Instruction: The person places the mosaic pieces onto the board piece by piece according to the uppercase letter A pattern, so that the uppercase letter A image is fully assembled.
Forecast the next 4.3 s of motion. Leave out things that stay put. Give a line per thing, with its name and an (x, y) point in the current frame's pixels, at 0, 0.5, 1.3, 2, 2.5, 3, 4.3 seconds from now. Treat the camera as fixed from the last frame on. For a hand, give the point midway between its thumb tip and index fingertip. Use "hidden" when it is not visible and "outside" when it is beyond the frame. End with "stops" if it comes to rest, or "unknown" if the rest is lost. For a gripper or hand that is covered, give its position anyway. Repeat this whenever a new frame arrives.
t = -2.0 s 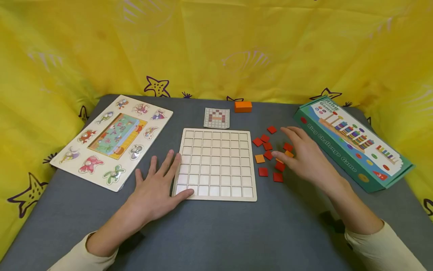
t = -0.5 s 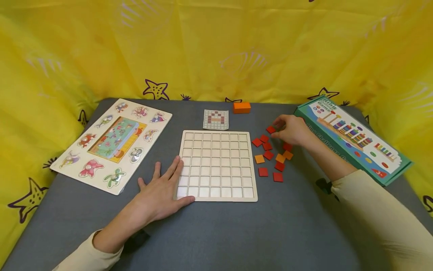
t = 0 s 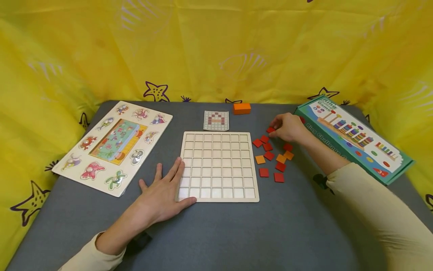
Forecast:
red square mosaic tile: (271, 130) (270, 130) (266, 129) (245, 130) (231, 131) (220, 135) (217, 137)
right hand: (269, 131) (269, 130) (264, 129) (243, 131) (228, 132) (218, 136) (215, 137)

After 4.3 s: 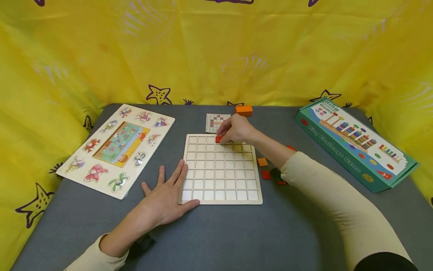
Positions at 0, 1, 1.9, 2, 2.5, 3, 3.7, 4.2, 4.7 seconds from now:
red square mosaic tile: (270, 149) (270, 149) (270, 149) (270, 149) (270, 149) (269, 149) (269, 148) (269, 145) (259, 145)
right hand: (217, 140) (239, 135) (264, 141) (265, 143) (270, 150) (269, 150) (270, 149) (269, 146) (259, 146)

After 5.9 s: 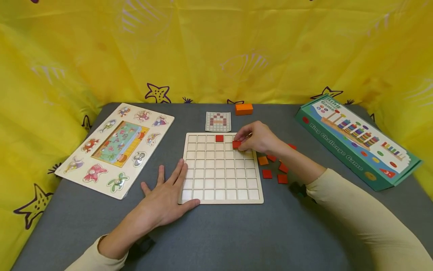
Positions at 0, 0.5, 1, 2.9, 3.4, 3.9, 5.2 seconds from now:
right hand: (235, 146) (231, 147) (228, 147) (232, 141) (247, 137) (261, 138) (265, 138)

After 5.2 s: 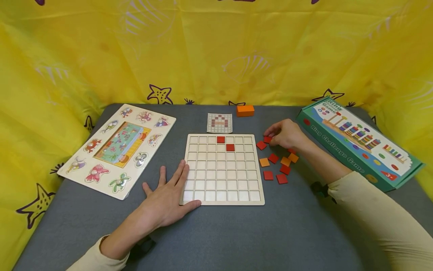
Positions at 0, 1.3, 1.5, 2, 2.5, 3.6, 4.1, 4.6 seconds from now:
red square mosaic tile: (267, 139) (240, 140) (234, 141) (224, 142) (218, 143) (212, 147) stops
right hand: (266, 140) (239, 142) (234, 143) (222, 144) (216, 146) (209, 149) stops

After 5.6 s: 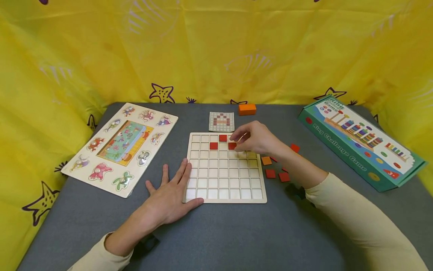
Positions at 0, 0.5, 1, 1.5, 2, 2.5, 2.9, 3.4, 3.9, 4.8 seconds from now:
red square mosaic tile: (263, 143) (263, 143) (263, 143) (263, 143) (263, 142) (263, 141) (257, 144) (251, 147) (245, 151) (242, 154)
right hand: (231, 146) (252, 145) (260, 143) (261, 145) (263, 143) (261, 142) (256, 145) (250, 149) (244, 153) (241, 156)

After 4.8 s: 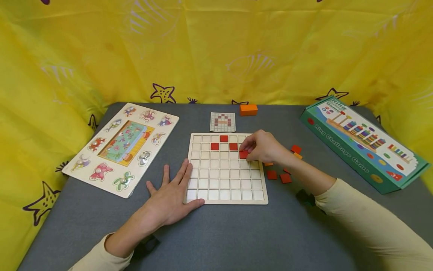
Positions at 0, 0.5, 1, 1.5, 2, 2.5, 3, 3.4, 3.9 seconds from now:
right hand: (243, 157) (242, 157) (242, 155) (250, 154) (261, 155) (272, 157) (276, 158) (277, 157) (273, 154)

